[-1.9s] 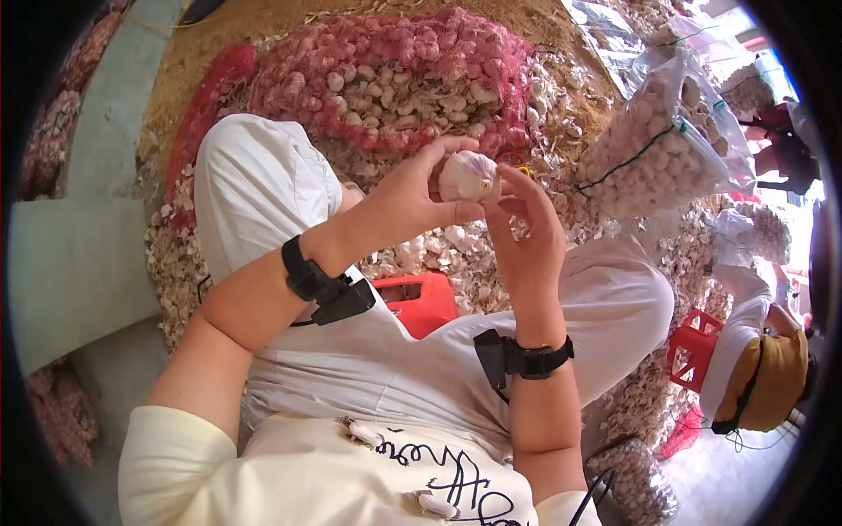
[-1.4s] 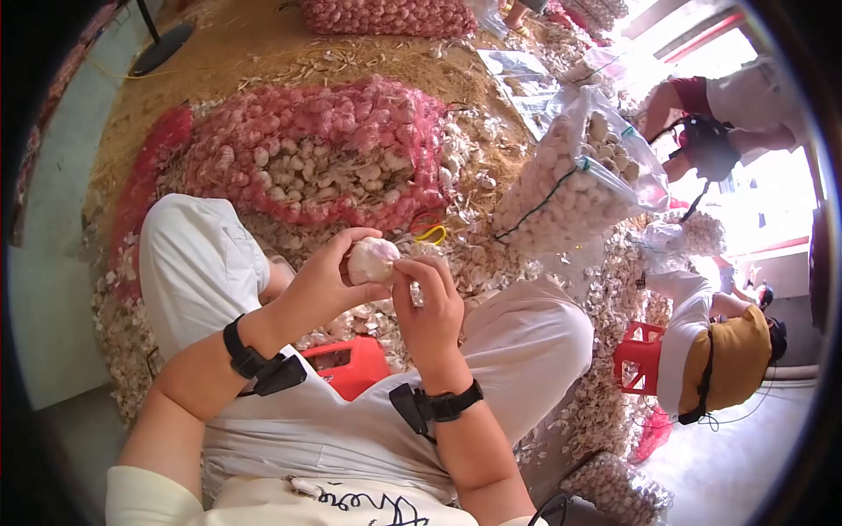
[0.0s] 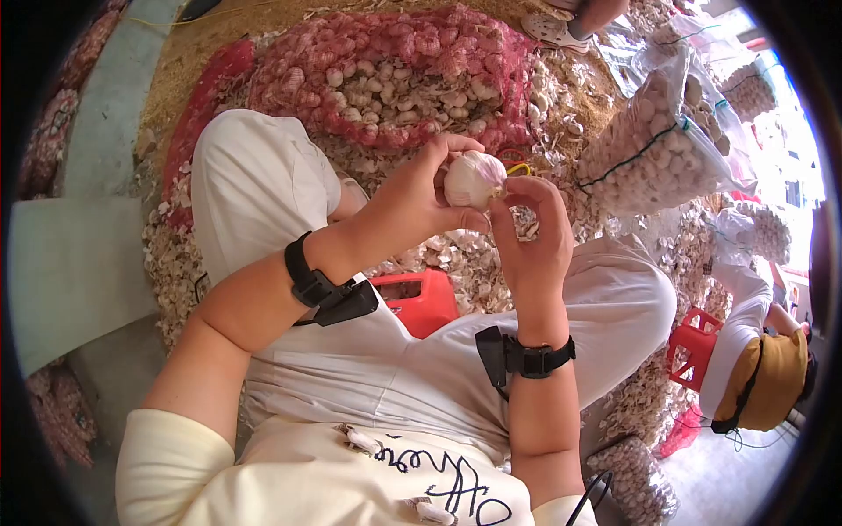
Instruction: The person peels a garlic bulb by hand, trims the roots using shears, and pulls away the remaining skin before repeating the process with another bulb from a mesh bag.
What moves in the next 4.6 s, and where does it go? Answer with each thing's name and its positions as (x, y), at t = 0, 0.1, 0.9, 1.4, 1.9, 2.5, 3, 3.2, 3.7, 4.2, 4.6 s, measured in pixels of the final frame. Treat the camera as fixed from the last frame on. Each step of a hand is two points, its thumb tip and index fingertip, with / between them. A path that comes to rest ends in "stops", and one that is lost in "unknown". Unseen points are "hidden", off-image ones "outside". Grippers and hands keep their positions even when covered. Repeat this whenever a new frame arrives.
large white garlic bulb: (475, 180) (474, 181) (479, 189) (481, 201) (496, 219) (484, 198) (482, 205) (485, 197) (485, 207) (482, 207) (496, 204)
left hand: (487, 226)/(479, 149) (487, 227)/(476, 150) (485, 221)/(482, 154) (486, 229)/(496, 170) (481, 253)/(511, 184) (480, 231)/(505, 162) (478, 176)/(490, 164) (492, 214)/(494, 172) (480, 188)/(499, 164) (480, 189)/(484, 178) (480, 166)/(495, 173)
right hand: (497, 204)/(512, 186) (498, 204)/(512, 189) (533, 194)/(543, 179) (502, 198)/(500, 171) (531, 196)/(526, 179) (526, 197)/(509, 164) (507, 199)/(484, 173) (518, 197)/(493, 172) (507, 202)/(496, 175) (467, 215)/(499, 168) (528, 196)/(492, 168)

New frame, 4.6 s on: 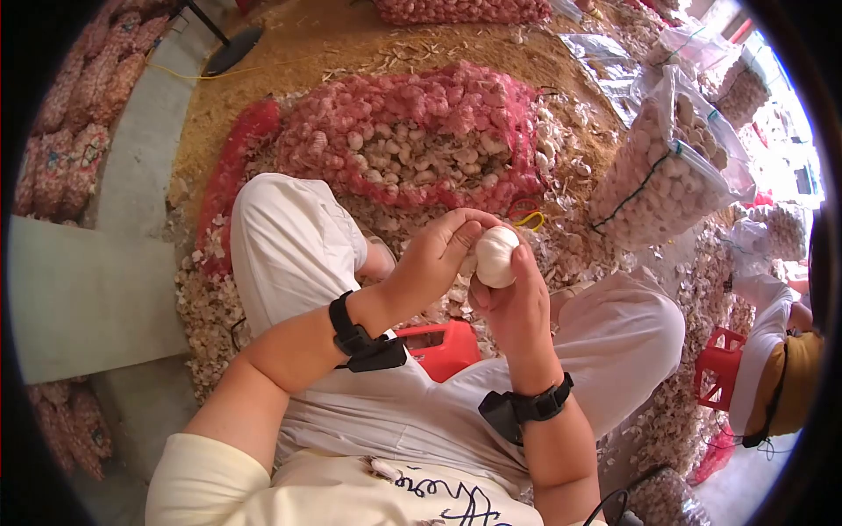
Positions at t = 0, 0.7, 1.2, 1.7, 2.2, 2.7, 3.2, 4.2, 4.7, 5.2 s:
large white garlic bulb: (496, 256) (513, 261) (518, 268) (519, 267) (501, 265) (490, 215) (455, 183) (474, 187) (467, 212) (466, 216)
shears with red and yellow handles: (524, 220) (524, 220) (524, 220) (524, 220) (524, 220) (524, 220) (524, 220) (537, 220) (525, 247) (522, 246)
left hand: (479, 225)/(494, 229) (495, 261)/(504, 236) (490, 266)/(490, 253) (505, 282)/(516, 237) (491, 280)/(497, 228) (482, 206)/(476, 191) (443, 167)/(470, 184) (454, 168)/(489, 171) (438, 188)/(488, 194) (439, 185)/(485, 216)
right hand: (523, 247)/(492, 224) (536, 241)/(494, 247) (541, 239)/(493, 242) (544, 240)/(496, 241) (523, 243)/(482, 247) (506, 177)/(493, 206) (538, 214)/(530, 203) (534, 252)/(532, 221) (508, 271)/(527, 222) (508, 268)/(522, 221)

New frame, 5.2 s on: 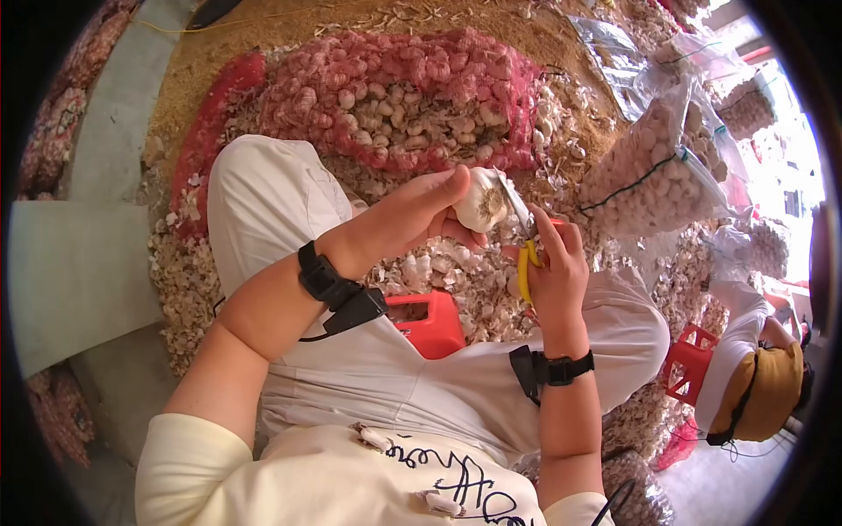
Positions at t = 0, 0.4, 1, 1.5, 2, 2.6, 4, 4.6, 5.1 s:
large white garlic bulb: (482, 200) (467, 168) (468, 167) (463, 171) (468, 173) (463, 161) (466, 171) stops
shears with red and yellow handles: (530, 234) (528, 233) (512, 235) (512, 234) (514, 235) (507, 237) (506, 238) (513, 236) (522, 234)
left hand: (460, 165)/(498, 200) (467, 183)/(478, 141) (486, 205)/(470, 137) (444, 143)/(469, 138) (434, 134)/(479, 147) (469, 183)/(468, 129) (486, 217)/(474, 140) (485, 206)/(467, 136) (474, 186)/(472, 149)
right hand: (511, 253)/(533, 208) (502, 257)/(533, 207) (487, 256)/(515, 211) (485, 255)/(514, 215) (491, 252)/(518, 209) (482, 259)/(510, 210) (481, 257)/(510, 216) (483, 259)/(513, 219) (494, 248)/(521, 212)

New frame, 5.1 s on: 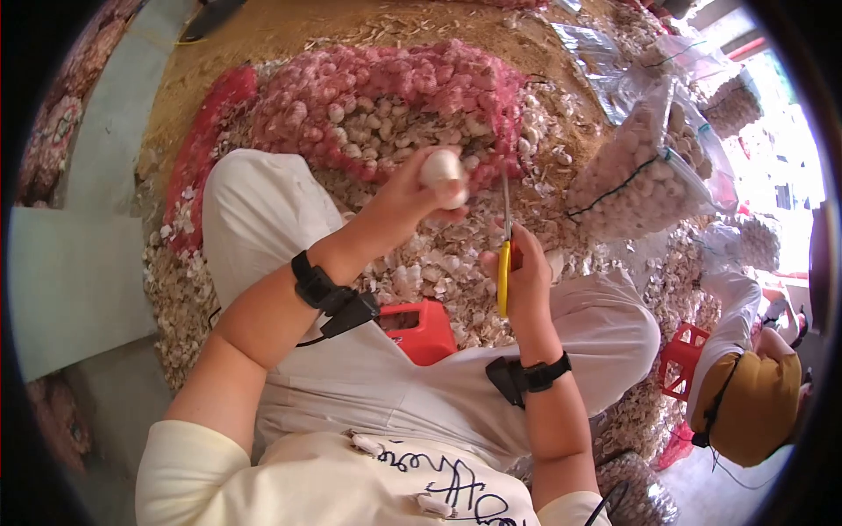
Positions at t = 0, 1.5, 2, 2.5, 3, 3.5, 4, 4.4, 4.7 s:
large white garlic bulb: (443, 178) (553, 232) (552, 233) (549, 237) (566, 265) (545, 270) (563, 252) stops
shears with red and yellow handles: (507, 239) (626, 261) (578, 258) (577, 266) (593, 266) (576, 267) (592, 262) (573, 263) (580, 261)
left hand: (457, 194)/(455, 158) (550, 191)/(568, 226) (542, 195)/(572, 228) (535, 190)/(567, 219) (572, 271)/(567, 250) (554, 247)/(546, 237) (552, 245)/(546, 234) (542, 226)/(538, 232) (551, 224)/(541, 235)
right hand: (479, 253)/(505, 218) (595, 251)/(622, 230) (560, 265)/(591, 230) (593, 252)/(577, 220) (595, 252)/(584, 226) (578, 253)/(557, 240) (594, 250)/(581, 234) (584, 246)/(552, 238) (591, 247)/(560, 233)

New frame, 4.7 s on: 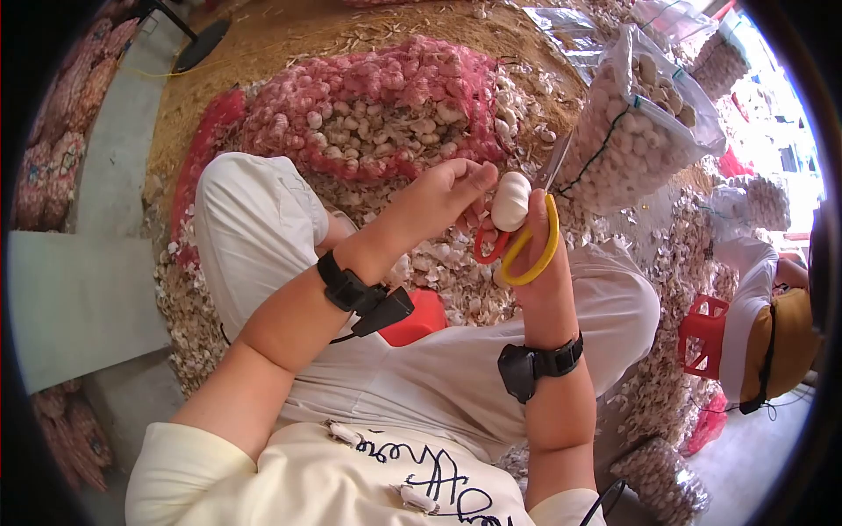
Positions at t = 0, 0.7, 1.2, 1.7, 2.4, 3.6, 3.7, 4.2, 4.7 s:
large white garlic bulb: (510, 201) (559, 132) hidden hidden hidden hidden hidden hidden hidden
shears with red and yellow handles: (537, 210) (724, 214) (674, 143) (531, 116) (502, 100) (324, 135) (332, 141) (438, 193) (348, 196)
small white garlic bulb: hidden hidden hidden hidden (390, 110) (392, 156) (392, 155) (384, 168) (392, 176)
left hand: (490, 173)/(491, 190) (564, 108)/(565, 124) (471, 158)/(469, 166) (365, 146)/(365, 132) (389, 97)/(400, 102) (386, 155)/(402, 144) (390, 153)/(402, 144) (383, 147)/(401, 162) (381, 150)/(405, 169)
right hand: (544, 192)/(511, 186) (584, 181)/(575, 169) (619, 198)/(582, 172) (581, 165)/(542, 167) (517, 160)/(514, 154) (419, 215)/(434, 165) (415, 218)/(433, 172) (457, 234)/(466, 228) (448, 178)/(468, 155)

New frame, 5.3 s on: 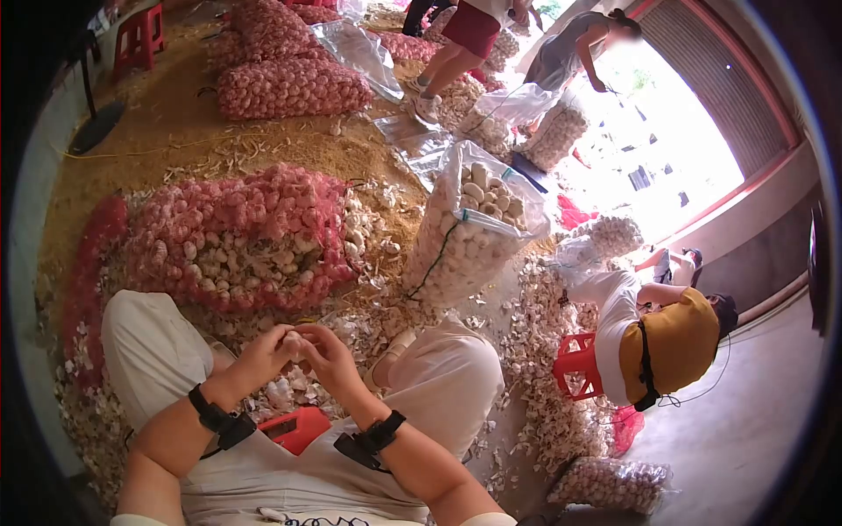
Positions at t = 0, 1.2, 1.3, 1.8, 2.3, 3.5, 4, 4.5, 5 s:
small white garlic bulb: (292, 345) (303, 335) (302, 329) (296, 337) (294, 337) (293, 336) (297, 344) stops
left hand: (298, 342)/(299, 334) (285, 329)/(293, 314) (284, 323)/(292, 310) (282, 323)/(296, 321) (283, 329)/(291, 316) (301, 355)/(291, 326) (293, 340)/(296, 326) (288, 334)/(302, 337) (301, 352)/(304, 330)
right hand: (300, 339)/(296, 332) (311, 332)/(299, 314) (310, 332)/(304, 311) (297, 345)/(300, 322) (301, 346)/(298, 312) (304, 343)/(303, 323) (303, 343)/(292, 341) stops

